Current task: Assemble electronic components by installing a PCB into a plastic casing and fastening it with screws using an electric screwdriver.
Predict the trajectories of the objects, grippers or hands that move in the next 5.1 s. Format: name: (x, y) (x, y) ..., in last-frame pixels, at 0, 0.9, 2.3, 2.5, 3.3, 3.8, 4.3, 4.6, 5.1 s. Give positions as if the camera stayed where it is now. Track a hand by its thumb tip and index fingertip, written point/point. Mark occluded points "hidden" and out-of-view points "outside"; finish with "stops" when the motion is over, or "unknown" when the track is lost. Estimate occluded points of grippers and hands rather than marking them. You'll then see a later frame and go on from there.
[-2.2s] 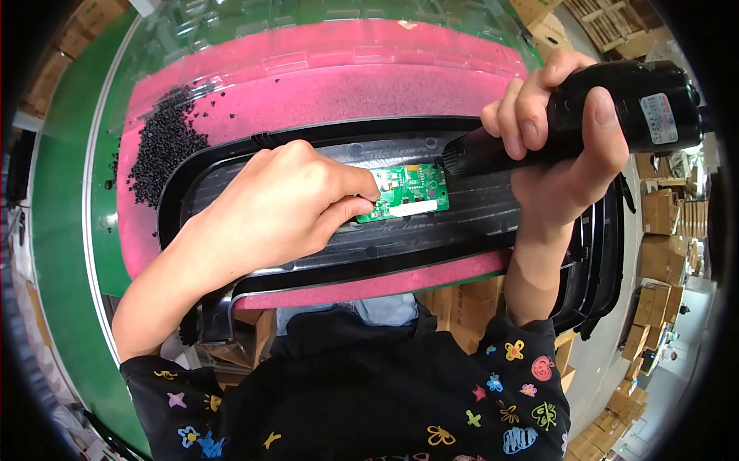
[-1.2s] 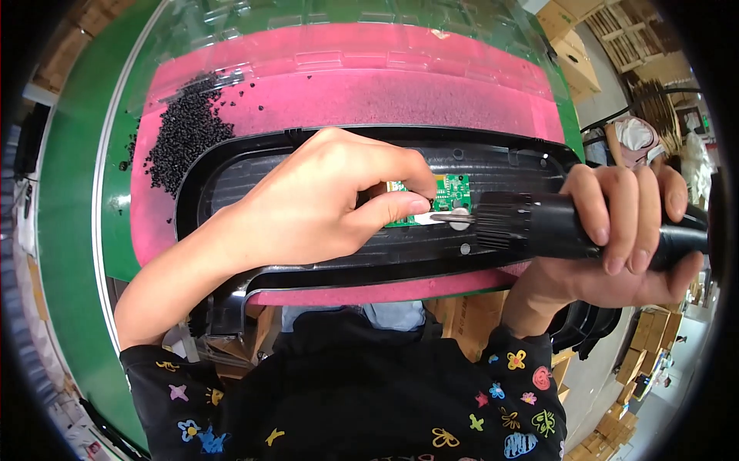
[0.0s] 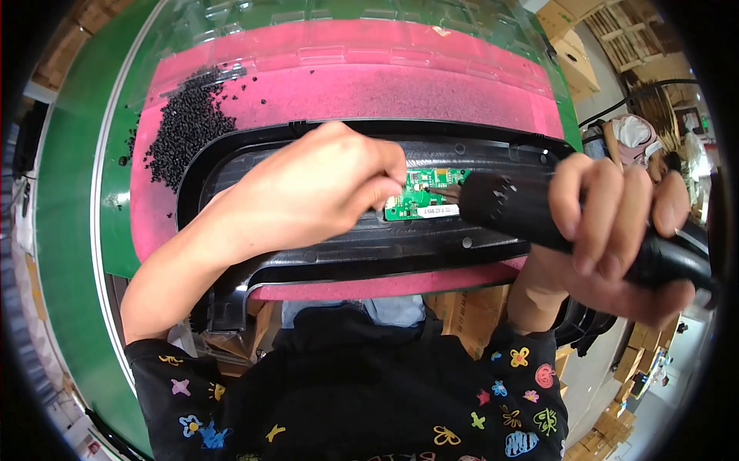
black electric screwdriver: (566, 225) (533, 85) (567, 213) (573, 192) (556, 182) (582, 219) (612, 185) (605, 184) (586, 143)
left hand: (397, 193)/(399, 186) (370, 154)/(372, 143) (409, 192)/(414, 189) (396, 158)/(400, 158) (388, 153)/(385, 137) (408, 192)/(406, 176) (417, 214)/(398, 117) (339, 125)/(372, 93) (193, 87)/(230, 29)
right hand: (673, 324)/(670, 227) (539, 70)/(448, 61) (699, 308)/(685, 188) (684, 273)/(614, 138) (510, 281)/(460, 149) unknown

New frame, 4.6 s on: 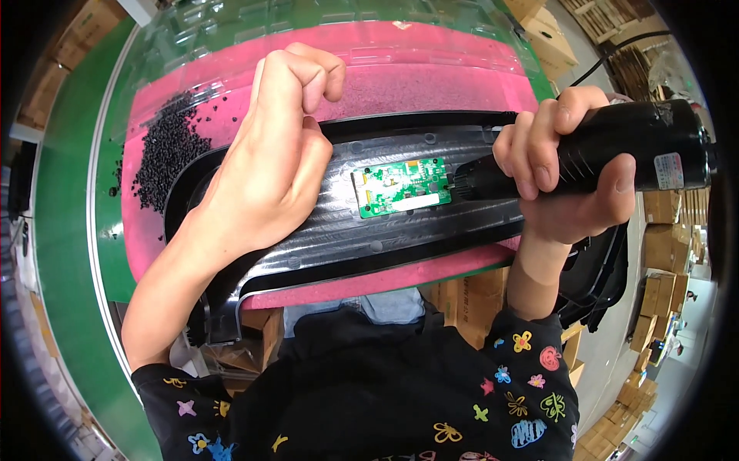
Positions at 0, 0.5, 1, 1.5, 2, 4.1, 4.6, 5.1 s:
black electric screwdriver: (583, 150) (560, 112) (480, 70) stops
black plastic casing with circuit board: (381, 207) (381, 207) (375, 190) (366, 190) (378, 164) hidden hidden hidden
black plastic casing: hidden hidden hidden hidden hidden (589, 203) (584, 143) (405, 204)
left hand: (303, 132)/(326, 96) (159, 117)/(182, 60) (204, 251)/(194, 277) (212, 265)/(210, 271) (219, 242)/(214, 251) unknown
right hand: (644, 170)/(556, 111) (606, 81)/(528, 67) (686, 241)/(683, 187) unknown

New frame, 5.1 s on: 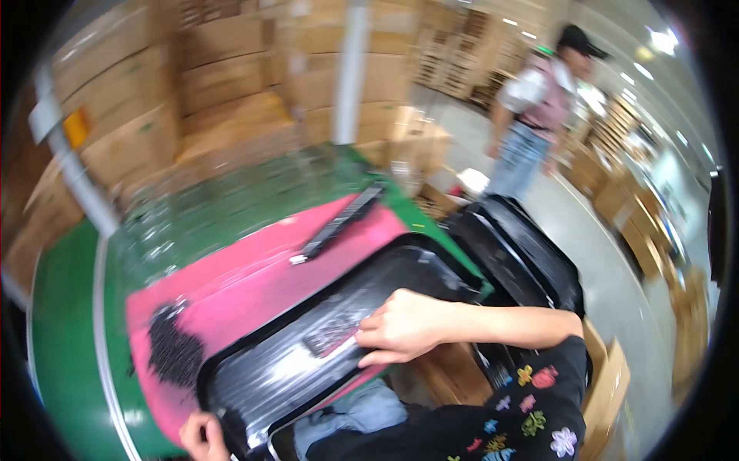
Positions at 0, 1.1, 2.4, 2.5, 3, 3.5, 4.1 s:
black electric screwdriver: (341, 222) (341, 222) (341, 222) (341, 222) (341, 222) (341, 222) (323, 205)
black plastic casing: (335, 340) (276, 362) (312, 356) stops
green circuit board: hidden (114, 225) (320, 335) (322, 337) (321, 336) (317, 334) (310, 337)
left hand: (216, 420)/(216, 422) (231, 420)/(221, 419) (304, 366)/(292, 331) (306, 370)/(292, 335) (304, 371)/(293, 335) (306, 368)/(289, 329) (289, 336)/(284, 322)
right hand: (366, 355)/(375, 335) (148, 240)/(135, 214) (362, 338)/(340, 304) (363, 340)/(340, 307) (364, 339)/(338, 305) (387, 228)/(380, 190) (334, 163)/(310, 172)

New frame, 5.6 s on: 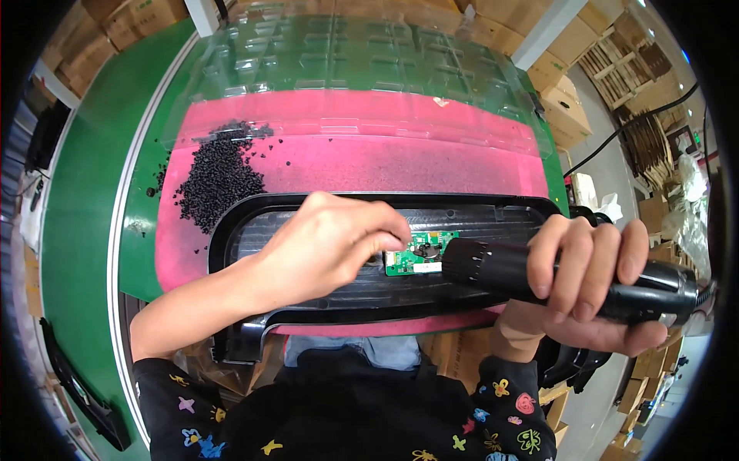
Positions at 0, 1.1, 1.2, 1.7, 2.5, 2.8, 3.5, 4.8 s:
black electric screwdriver: (566, 277) (580, 234) (573, 227) (566, 214) (557, 276) (538, 315) (516, 225) (530, 231)
left hand: (392, 244)/(395, 237) (385, 255)/(383, 247) (385, 254)/(381, 248) (389, 277)/(388, 256) (394, 279)/(398, 261) (395, 283)/(401, 265) (381, 218)/(360, 226) (380, 250)/(379, 233)
right hand: (656, 343)/(628, 265) (651, 283)/(579, 196) (646, 271)/(571, 194) (627, 234)/(546, 183) (663, 321)/(633, 259) (620, 405)/(617, 329) (601, 264)/(496, 188) (640, 249)/(550, 183)

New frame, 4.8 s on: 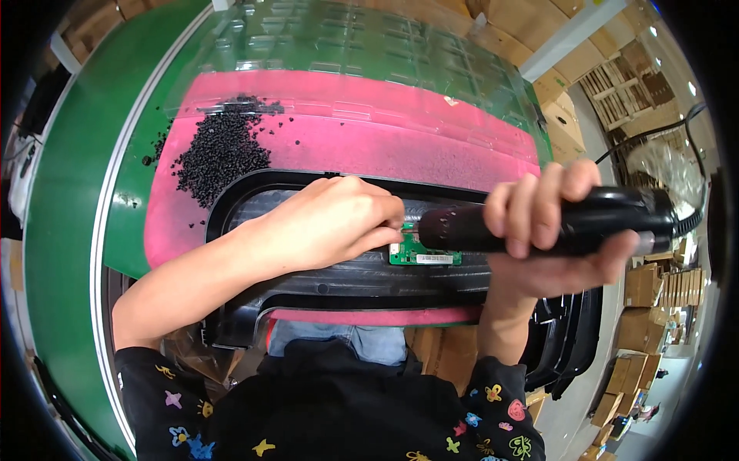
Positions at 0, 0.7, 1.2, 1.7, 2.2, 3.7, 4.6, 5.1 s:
black electric screwdriver: (548, 225) (557, 266) (535, 252) (531, 240) (546, 269) (566, 221) (497, 165) (497, 165)
black plastic casing: hidden hidden hidden hidden hidden hidden (586, 324) (552, 290)
left hand: (388, 238)/(388, 221) (401, 223)/(400, 219) (405, 212)/(393, 202) (392, 222)/(387, 209) (397, 258)/(399, 240) (244, 178)/(219, 188) unknown
right hand: (642, 249)/(570, 182) (624, 331)/(570, 238) (567, 320)/(492, 222) (504, 327)/(454, 232) (625, 342)/(583, 249) (601, 205)/(566, 189) (612, 259)/(625, 256) (533, 295)/(550, 294)

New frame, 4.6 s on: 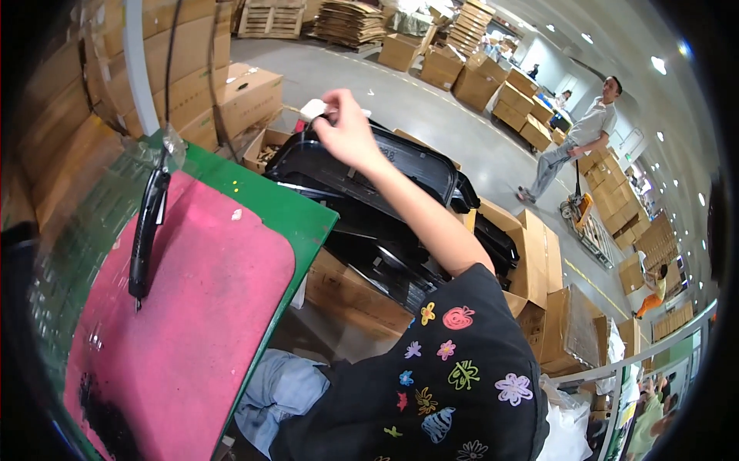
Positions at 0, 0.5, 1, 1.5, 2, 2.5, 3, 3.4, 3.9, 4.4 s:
black plastic casing: (375, 173) (349, 184) (364, 174) (360, 147) (298, 410) hidden hidden hidden hidden hidden
right hand: (316, 123)/(325, 102) (343, 207)/(354, 187) (348, 195)/(354, 189) (350, 166)/(365, 169) (382, 417)/(378, 422) unknown

